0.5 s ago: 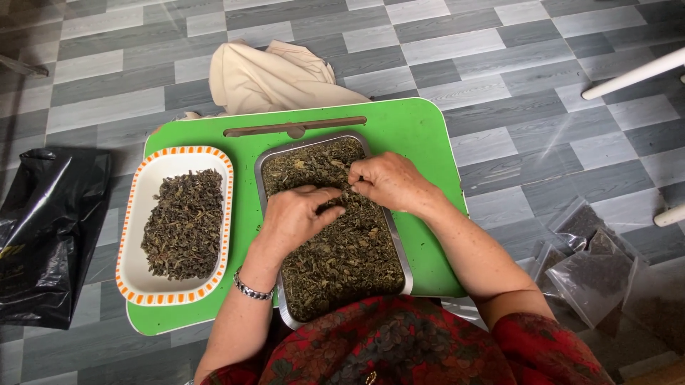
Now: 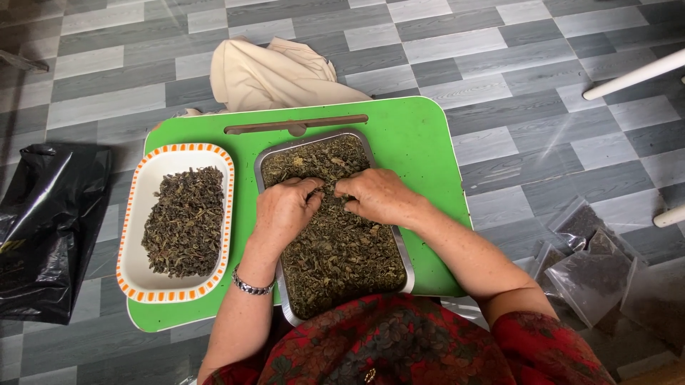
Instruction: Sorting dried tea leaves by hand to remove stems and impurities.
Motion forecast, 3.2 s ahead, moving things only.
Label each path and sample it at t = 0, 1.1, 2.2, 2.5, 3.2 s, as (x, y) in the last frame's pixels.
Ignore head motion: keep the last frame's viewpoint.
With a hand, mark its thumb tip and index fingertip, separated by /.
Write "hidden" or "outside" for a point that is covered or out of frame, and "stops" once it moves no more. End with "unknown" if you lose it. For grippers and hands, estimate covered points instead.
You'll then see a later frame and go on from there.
left hand: (321, 195)/(324, 187) (321, 197)/(324, 185) (330, 199)/(333, 194) (338, 209)/(335, 204) (324, 201)/(323, 207)
right hand: (346, 203)/(333, 195) (340, 197)/(332, 196) (345, 186)/(336, 186) (343, 172)/(336, 177) (343, 205)/(341, 202)

